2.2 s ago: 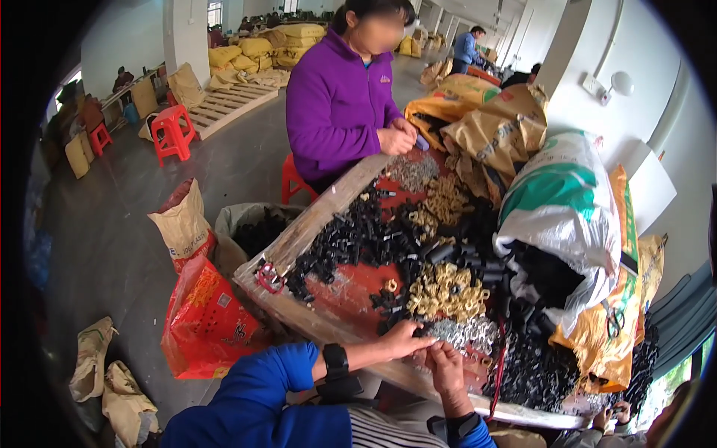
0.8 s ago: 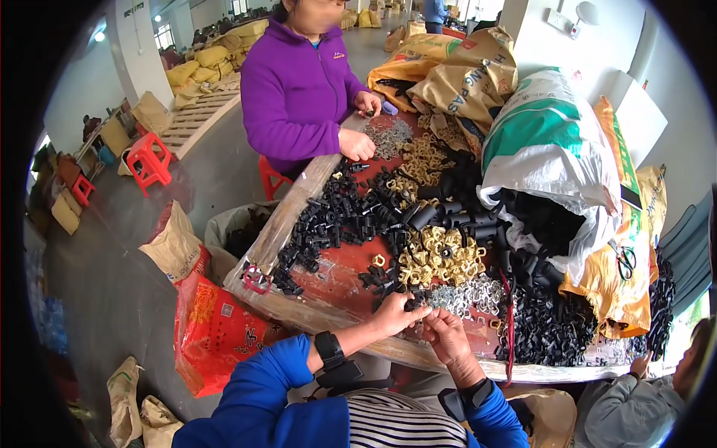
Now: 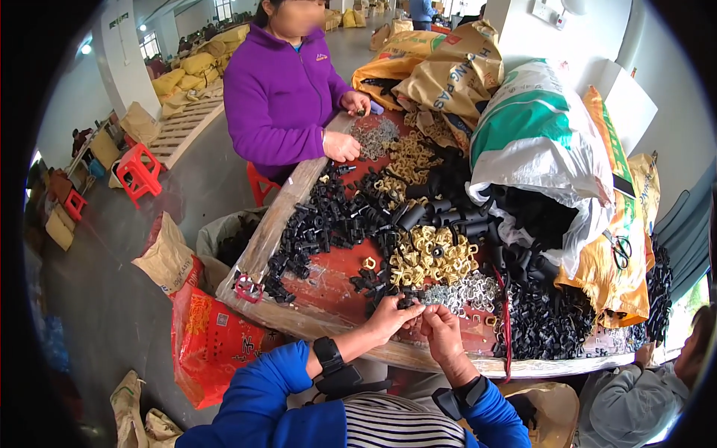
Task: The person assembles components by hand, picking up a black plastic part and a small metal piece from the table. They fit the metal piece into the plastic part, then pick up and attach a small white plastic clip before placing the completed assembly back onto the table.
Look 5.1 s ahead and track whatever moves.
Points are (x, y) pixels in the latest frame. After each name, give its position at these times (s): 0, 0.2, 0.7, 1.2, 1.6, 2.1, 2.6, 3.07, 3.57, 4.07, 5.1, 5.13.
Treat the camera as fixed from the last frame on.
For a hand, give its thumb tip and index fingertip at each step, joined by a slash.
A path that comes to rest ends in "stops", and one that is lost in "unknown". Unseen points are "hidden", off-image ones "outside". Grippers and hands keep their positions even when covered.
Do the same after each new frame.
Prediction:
black plastic core part: (406, 302) (406, 300) (411, 300) (426, 320) (425, 322) (422, 339) (426, 324) (427, 321) (429, 316) (437, 311) stops
silver metal clip: hidden hidden hidden hidden hidden hidden hidden (451, 307) (443, 316) (443, 315) (447, 321) (446, 320)
left hand: (421, 306)/(420, 308) (420, 306)/(419, 306) (419, 306)/(423, 302) (418, 315)/(426, 314) (419, 317)/(426, 321) (423, 333)/(429, 338) (418, 318)/(427, 323) (419, 315)/(428, 320) (420, 315)/(428, 317) (430, 302)/(434, 303) (428, 312)/(433, 311) (428, 311)/(433, 310)
right hand: (428, 311)/(427, 316) (430, 305)/(429, 310) (436, 318)/(433, 321) (432, 330)/(432, 331) (428, 332)/(428, 328) (429, 343)/(429, 339) (449, 316)/(456, 310) (453, 308)/(455, 303) (452, 316)/(445, 319) (447, 310)/(445, 316) (454, 322)/(450, 330) (454, 321)/(450, 329)

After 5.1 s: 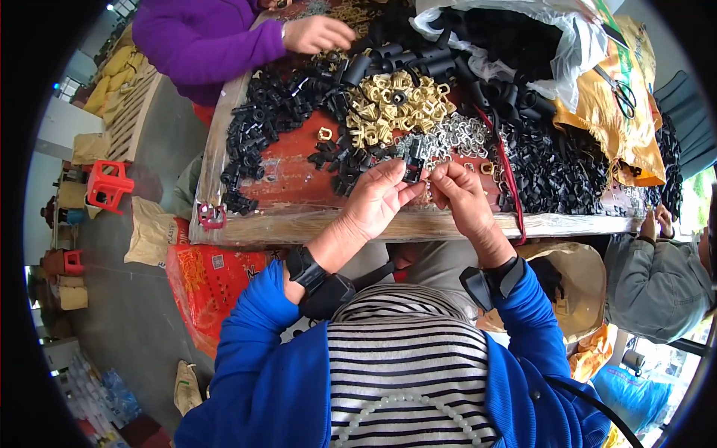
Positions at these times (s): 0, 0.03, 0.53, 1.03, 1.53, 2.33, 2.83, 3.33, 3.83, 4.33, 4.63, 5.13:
black plastic core part: (414, 166) (414, 165) (415, 163) (416, 187) (418, 174) (423, 192) (421, 183) (377, 152) (334, 127) (327, 130) (393, 169) (408, 167)
cream plastic clip: (325, 134) (325, 134) (325, 134) (325, 134) (325, 134) (325, 134) (325, 134) (325, 134) (328, 137) (331, 140) (400, 190) (418, 175)
silver metal clip: (427, 174) (426, 173) (426, 170) (429, 189) (430, 176) (426, 189) hidden hidden hidden hidden hidden hidden
left hand: (398, 166)/(404, 163) (398, 166)/(404, 162) (401, 162)/(408, 160) (404, 181)/(415, 183) (404, 172)/(414, 172) (410, 192)/(422, 195) (412, 183)/(423, 186) (373, 159)/(381, 158) (333, 134)/(329, 124) (326, 134)/(329, 130) (380, 164)/(387, 162) (393, 164)/(404, 167)
right hand: (436, 172)/(434, 184) (436, 172)/(434, 183) (432, 168)/(430, 176) (432, 186)/(429, 190) (438, 172)/(436, 178) (431, 197)/(439, 198) (427, 189)/(434, 188) (422, 193)/(430, 185) (416, 209)/(420, 203) (407, 205)/(410, 193) (405, 200)/(412, 186) (418, 189)/(426, 182)

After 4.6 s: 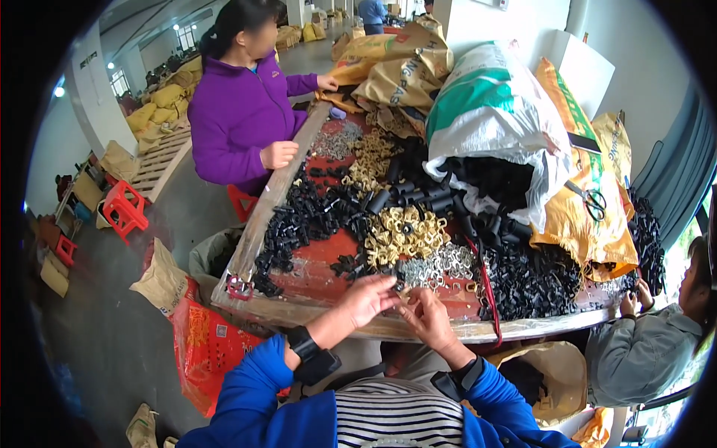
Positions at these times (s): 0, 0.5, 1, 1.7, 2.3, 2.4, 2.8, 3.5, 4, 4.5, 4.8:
black plastic core part: (398, 282) (409, 282) (416, 304) (413, 304) (410, 302) (406, 295) (406, 285) (381, 292) (360, 283) (390, 285) (406, 287)
cream plastic clip: (402, 298) (417, 289) (422, 307) (418, 301) (410, 304) (406, 296) (406, 286) (382, 293) (361, 282) (389, 289) (391, 285)
small metal spring: hidden hidden hidden hidden hidden hidden hidden hidden hidden (398, 280) (409, 292)
left hand: (389, 277)/(394, 277) (398, 279)/(406, 282) (408, 300)/(415, 302) (407, 295)/(414, 302) (403, 299)/(412, 303) (400, 293)/(409, 297) (398, 282)/(408, 287) (372, 289)/(384, 293) (352, 280)/(363, 283) (383, 286)/(390, 284) (397, 288)/(404, 290)
right hand: (404, 306)/(411, 296) (415, 300)/(422, 295) (428, 299)/(430, 302) (422, 295)/(423, 300) (429, 301)/(433, 301) (443, 295)/(445, 294) (461, 277)/(463, 271) (428, 280)/(428, 276) (391, 274)/(389, 264) (398, 286)/(398, 274) (403, 301)/(411, 285)

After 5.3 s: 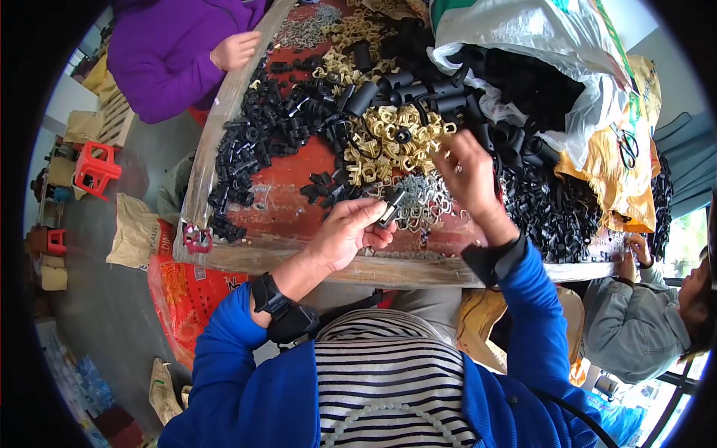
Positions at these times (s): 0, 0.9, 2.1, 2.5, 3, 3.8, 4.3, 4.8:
black cylindrical handle with strap: hidden (437, 103) (430, 215) (437, 244) (430, 223) (434, 252) (431, 240) (438, 274)
right hand: (435, 154)/(441, 140) (435, 129)/(437, 116) (440, 219)/(441, 195) (441, 256)/(449, 228) (433, 231)/(438, 214) (447, 294)/(423, 208) (445, 260)/(421, 189) (448, 302)/(431, 228)

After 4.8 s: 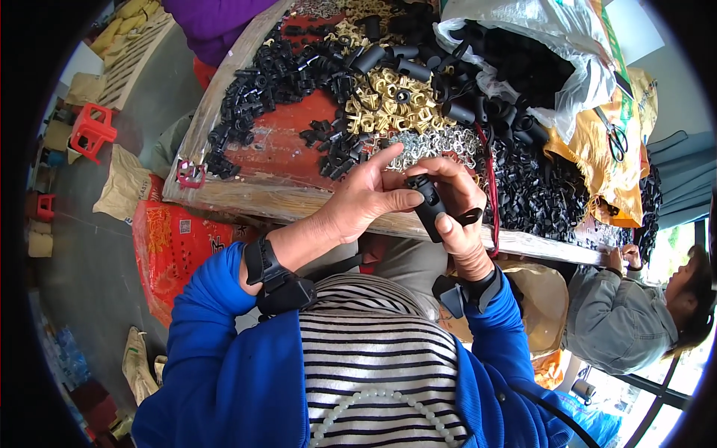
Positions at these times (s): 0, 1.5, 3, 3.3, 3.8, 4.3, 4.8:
black cylindrical handle with strap: (429, 206) (518, 255) hidden hidden hidden hidden hidden
black plastic core part: hidden hidden (334, 148) (352, 154) (356, 161) (345, 154) (347, 153)
left hand: (415, 193)/(404, 150) (351, 112)/(341, 95) (317, 148)/(330, 142) (339, 165)/(346, 149) (375, 171)/(373, 166) (365, 161)/(363, 159) (365, 154)/(365, 155)
right hand: (440, 221)/(425, 160) (518, 245)/(513, 244) (374, 183)/(376, 177) (375, 182)/(378, 175) (379, 170)/(376, 170) (375, 159)/(371, 164) (374, 157)/(369, 163)

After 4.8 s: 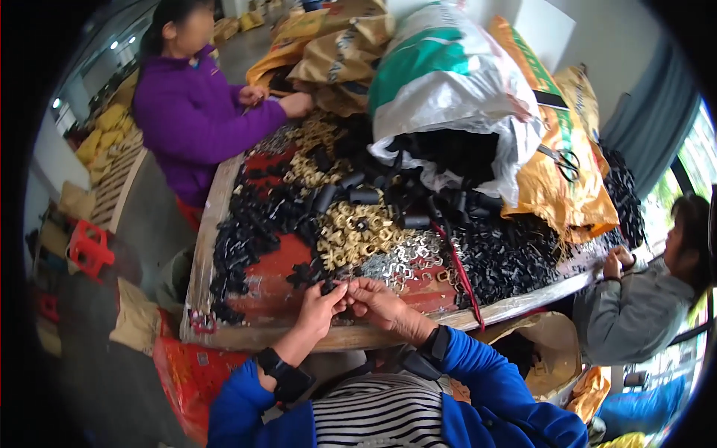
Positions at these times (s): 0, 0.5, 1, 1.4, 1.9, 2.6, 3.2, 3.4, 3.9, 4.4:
black plastic core part: (328, 288) (332, 294) (328, 284) (323, 279) (326, 291) (354, 281) (360, 312) (362, 320) (369, 299) (368, 300)
left hand: (343, 285)/(344, 286) (349, 291)/(351, 294) (344, 280)/(345, 287) (338, 276)/(337, 284) (342, 285)/(344, 297) (341, 282)/(352, 278) (356, 309)/(366, 308) (361, 318)/(370, 314) (362, 299)/(373, 300) (359, 300)/(371, 301)
right hand: (350, 286)/(348, 293) (355, 294)/(352, 301) (355, 279)/(354, 287) (353, 284)/(355, 277) (353, 304)/(352, 297) (366, 285)/(367, 282) (369, 316)/(364, 313) (373, 323)/(368, 320) (403, 274)/(403, 265) (418, 255)/(422, 252)

